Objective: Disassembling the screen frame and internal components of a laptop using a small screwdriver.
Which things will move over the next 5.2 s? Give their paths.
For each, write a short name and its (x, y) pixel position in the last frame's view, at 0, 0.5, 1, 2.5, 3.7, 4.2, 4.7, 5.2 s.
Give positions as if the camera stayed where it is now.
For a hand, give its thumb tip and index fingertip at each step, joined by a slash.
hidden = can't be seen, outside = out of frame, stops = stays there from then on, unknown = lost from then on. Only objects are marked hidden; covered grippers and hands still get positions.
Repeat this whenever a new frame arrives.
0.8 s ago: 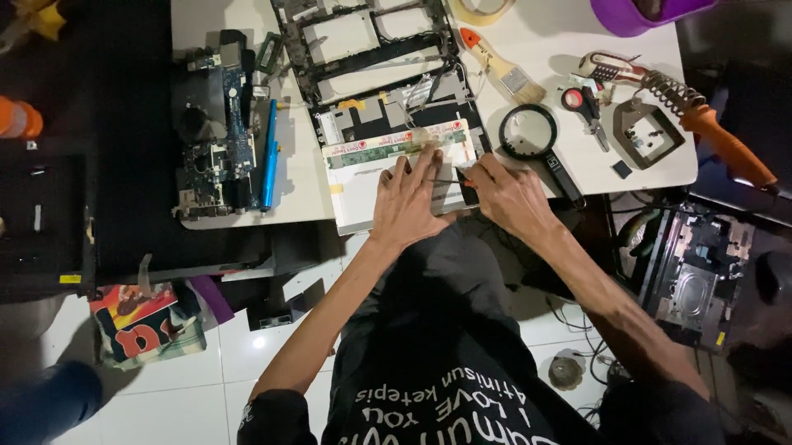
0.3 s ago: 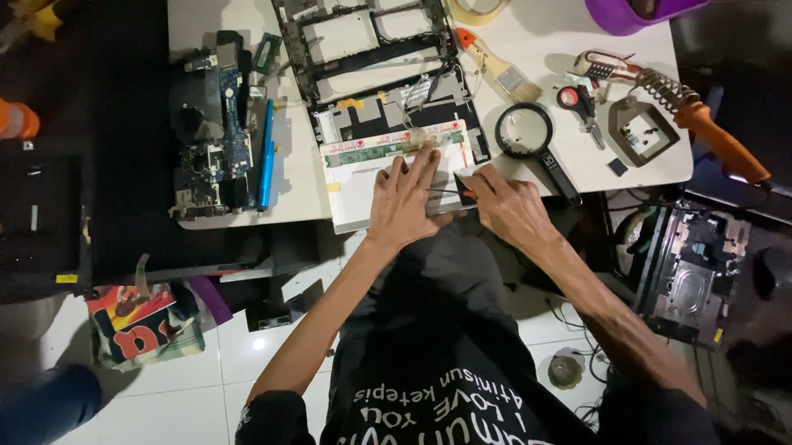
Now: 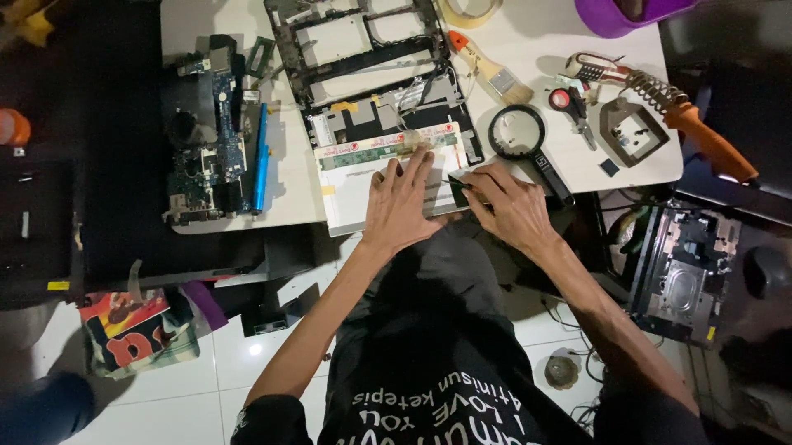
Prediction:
small orange-and-black screwdriver: (469, 187) (463, 179) (466, 192) (478, 235) (534, 281) (534, 259) (544, 230) (537, 207)
silver-and-black tape strip: (460, 184) (463, 183) (464, 184) (470, 205) (495, 257) (494, 247) (498, 235) (509, 222)
left hand: (453, 214)/(432, 150) (459, 209)/(448, 140) (458, 207)/(452, 144) (454, 210)/(447, 149) (457, 191)/(444, 147) (412, 149)/(386, 108) (408, 182)/(407, 194) (424, 188)/(465, 186)
right hand: (471, 184)/(469, 180) (471, 173)/(471, 181) (475, 182)/(474, 190) (485, 229)/(486, 238) (511, 269)/(523, 273) (515, 251)/(521, 253) (516, 223)/(526, 234) (520, 221)/(529, 211)

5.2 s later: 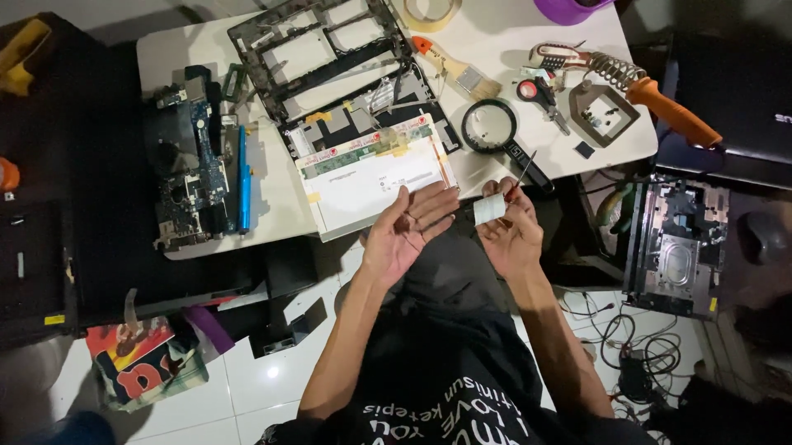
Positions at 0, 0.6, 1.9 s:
silver-and-black tape strip: (489, 209) (465, 214) (438, 220)
left hand: (400, 184)/(442, 178) (465, 227)/(462, 207) (427, 202)/(426, 200)
right hand: (499, 206)/(508, 196) (474, 210)/(489, 207) (471, 231)/(461, 241)

